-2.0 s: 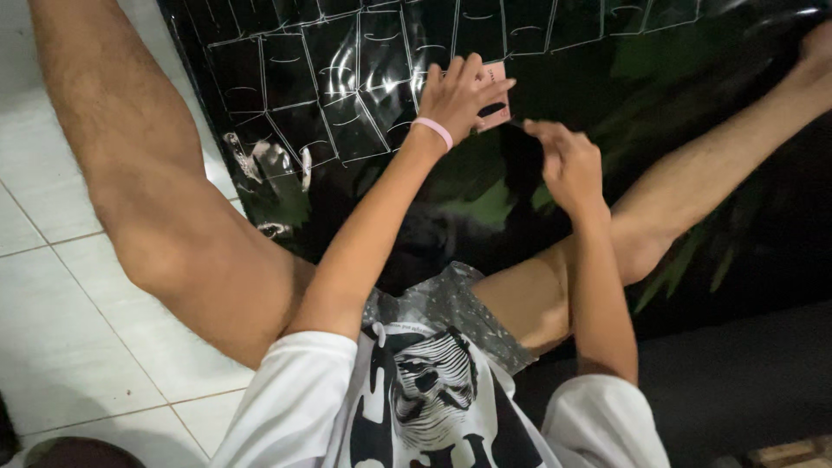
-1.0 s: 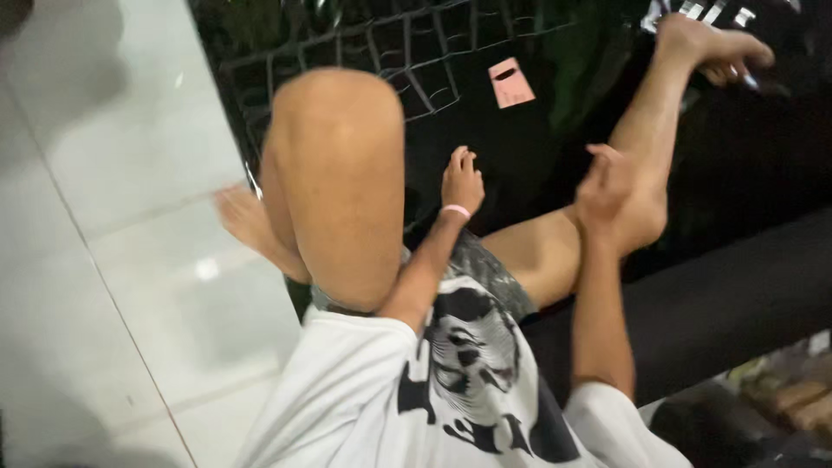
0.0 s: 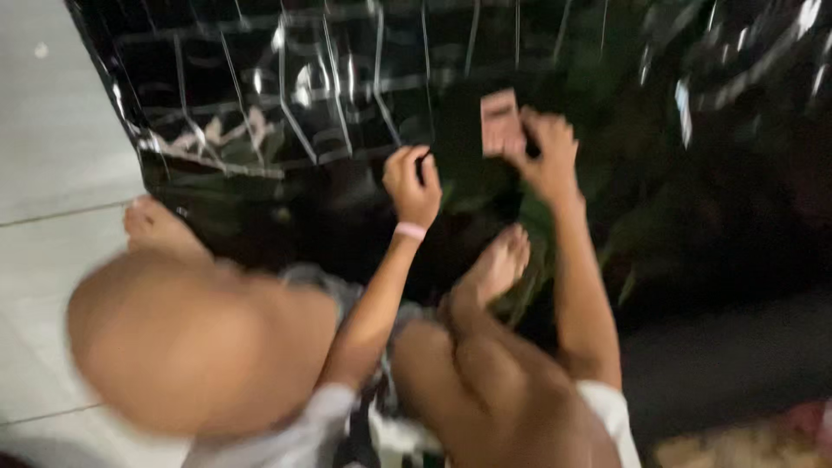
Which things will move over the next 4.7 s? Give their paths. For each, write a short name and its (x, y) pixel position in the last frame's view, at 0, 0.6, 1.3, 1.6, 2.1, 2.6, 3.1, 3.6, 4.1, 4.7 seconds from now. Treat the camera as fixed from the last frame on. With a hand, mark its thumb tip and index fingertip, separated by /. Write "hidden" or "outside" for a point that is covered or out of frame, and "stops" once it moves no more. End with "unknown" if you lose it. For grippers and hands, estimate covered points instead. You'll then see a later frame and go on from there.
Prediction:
pink card template with a slot: (502, 124) (511, 136) (503, 131) (501, 131) (499, 132) (484, 129) (483, 127) (481, 132) (493, 144) (491, 143)
left hand: (430, 164)/(425, 156) (472, 139)/(483, 122) (468, 142)/(481, 125) (466, 142)/(480, 125) (469, 145)/(477, 125) (485, 155)/(495, 134) (472, 155)/(487, 121) (479, 161)/(497, 140) (484, 150)/(496, 139) (478, 156)/(495, 136)
right hand: (510, 156)/(525, 115) (509, 160)/(530, 135) (505, 154)/(522, 130) (502, 155)/(521, 131) (501, 154)/(519, 130) (557, 120)/(561, 105) (492, 160)/(478, 151) (506, 122)/(494, 114) (545, 172)/(527, 160) (553, 182)/(539, 175)

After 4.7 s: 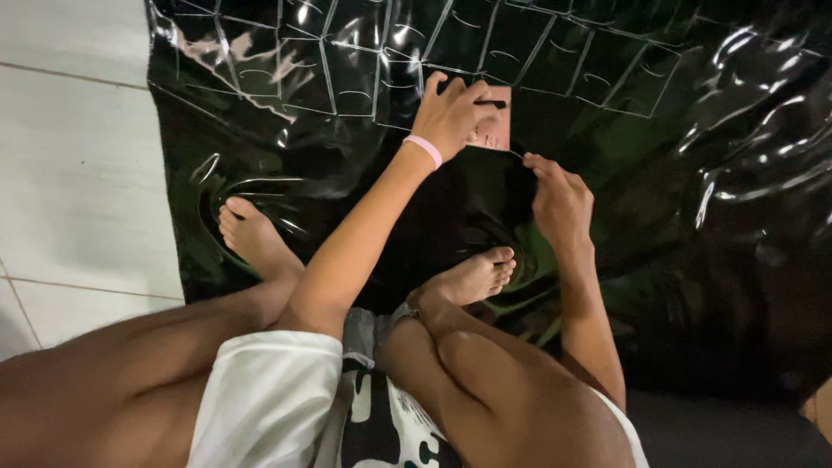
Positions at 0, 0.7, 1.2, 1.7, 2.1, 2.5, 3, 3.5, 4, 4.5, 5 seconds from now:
pink card template with a slot: (490, 118) (494, 117) (514, 125) (520, 108) (520, 107) (521, 106) (521, 105) (522, 100) (519, 102) (518, 100) (523, 106)
thin metal scribing tool: (517, 155) (527, 119) hidden hidden hidden hidden hidden hidden hidden hidden (555, 82)
left hand: (475, 131)/(496, 113) (468, 134)/(515, 104) (506, 123)/(487, 104) (481, 127)/(498, 108) (481, 126)/(499, 106) (481, 125)/(499, 105) (482, 123)/(498, 102) (519, 124)/(511, 102) (506, 128)/(517, 101) (508, 126)/(520, 104) (528, 135)/(535, 122)
right hand: (544, 168)/(531, 159) (556, 137)/(544, 130) (568, 160)/(571, 153) (525, 139)/(548, 106) (521, 142)/(544, 109) (521, 139)/(544, 108) (521, 137)/(543, 107) (528, 140)/(550, 107) (526, 142)/(516, 131) (518, 116)/(518, 99) (584, 98)/(565, 87)

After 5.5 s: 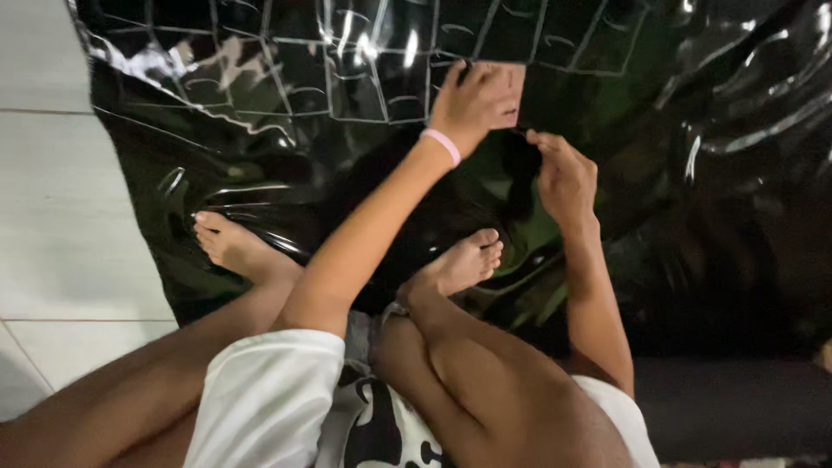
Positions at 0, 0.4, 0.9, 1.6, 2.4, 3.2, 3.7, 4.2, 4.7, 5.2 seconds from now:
pink card template with a slot: (501, 95) (500, 96) (499, 96) (547, 118) (529, 106) (528, 105) (529, 102) (527, 108) stops
left hand: (496, 115)/(505, 103) (485, 112)/(502, 88) (507, 120)/(524, 85) (502, 133)/(490, 96) (483, 126)/(508, 103) (483, 126)/(506, 102) (524, 119)/(537, 86) (523, 129)/(533, 100) (496, 127)/(508, 119) (515, 126)/(529, 102)
right hand: (544, 147)/(528, 136) (547, 137)/(536, 130) (539, 132)/(528, 125) (546, 149)/(580, 109) (525, 140)/(553, 105) (523, 139)/(552, 105) (533, 140)/(555, 106) (618, 99)/(607, 93) (528, 146)/(553, 107) (559, 122)/(582, 93)

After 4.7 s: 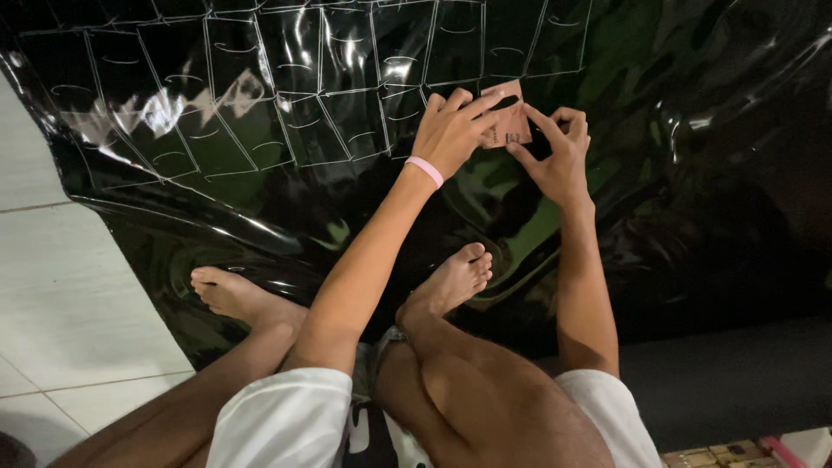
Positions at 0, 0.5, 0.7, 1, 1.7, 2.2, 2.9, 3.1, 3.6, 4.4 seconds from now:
pink card template with a slot: (504, 114) (505, 116) (500, 116) (505, 110) (500, 113) (511, 118) (507, 118) (506, 119) (505, 120) (547, 128)
thin metal scribing tool: hidden hidden hidden hidden hidden hidden (539, 138) (533, 129) (519, 111) hidden
left hand: (475, 134)/(486, 125) (496, 130)/(506, 105) (495, 138)/(515, 115) (487, 141)/(508, 107) (524, 135)/(515, 112) (492, 123)/(501, 110) (483, 124)/(506, 79) (484, 128)/(506, 66) (482, 131)/(511, 72) (523, 177)/(500, 143)
right hand: (510, 149)/(530, 108) (537, 122)/(557, 91) (567, 98)/(571, 88) (516, 147)/(499, 137) (535, 90)/(523, 86) (557, 149)/(543, 137) (564, 147)/(550, 139) (527, 116)/(519, 113) (542, 120)/(524, 113) (551, 163)/(576, 126)

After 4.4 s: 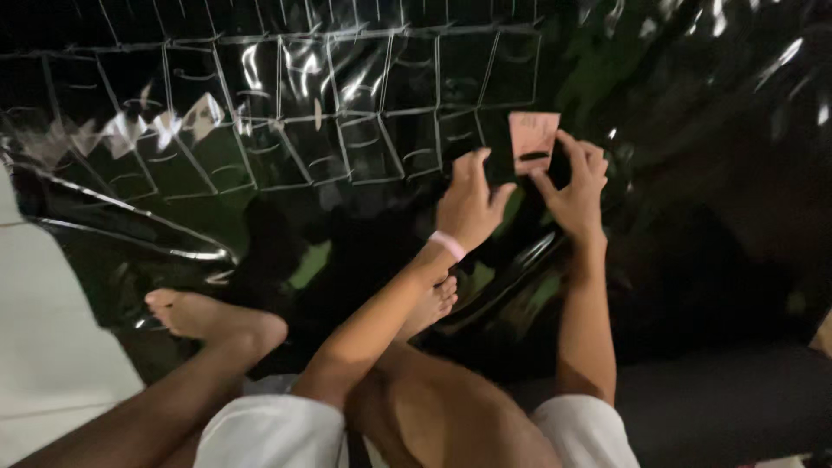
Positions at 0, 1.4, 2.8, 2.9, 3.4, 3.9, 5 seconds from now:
pink card template with a slot: (533, 140) (503, 127) (513, 120) stops
thin metal scribing tool: hidden hidden hidden hidden hidden (555, 95) (530, 142)
left hand: (509, 189)/(485, 156) (473, 157)/(479, 123) (507, 154)/(525, 124) (509, 155)/(521, 129) (508, 150)/(522, 135) (516, 151)/(532, 141) (498, 145)/(526, 84)
right hand: (537, 175)/(561, 138) (511, 156)/(530, 125) (532, 163)/(511, 148) (530, 166)/(511, 150) (510, 127)/(509, 115) (592, 101)/(571, 99) (556, 153)/(546, 147)

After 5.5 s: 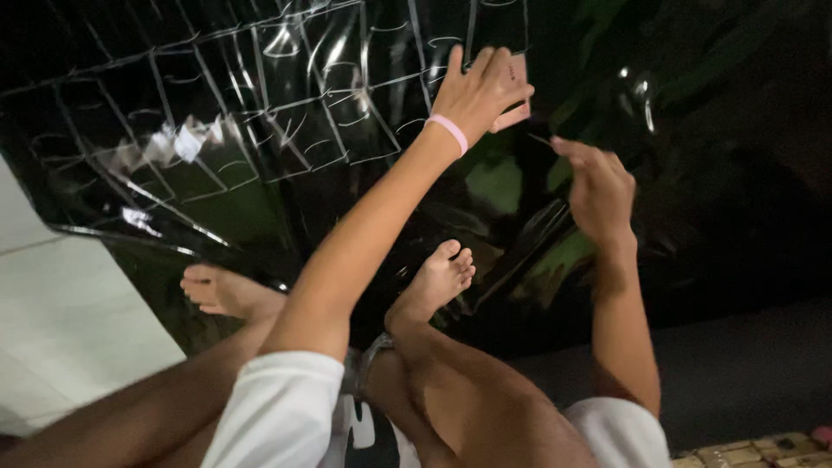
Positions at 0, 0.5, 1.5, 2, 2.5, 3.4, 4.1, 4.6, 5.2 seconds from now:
pink card template with a slot: (511, 94) (521, 77) (541, 44) (492, 93) (494, 76) (493, 74) (491, 74) (466, 79) (464, 83)
thin metal scribing tool: (542, 139) (575, 261) hidden hidden hidden hidden hidden hidden hidden
left hand: (515, 110)/(527, 81) (578, 13)/(592, 1) (401, 112)/(399, 109) (440, 108)/(439, 92) (453, 99)/(464, 73) (455, 88)/(465, 60) (469, 98)/(462, 58) (456, 106)/(475, 77) (454, 109)/(469, 75)
right hand: (577, 156)/(562, 149) (601, 292)/(596, 280) (563, 85)/(570, 40) (483, 135)/(513, 88) (495, 116)/(523, 68) (500, 107)/(528, 59) (497, 109)/(526, 62) (485, 89)/(480, 85) (472, 65)/(466, 58)

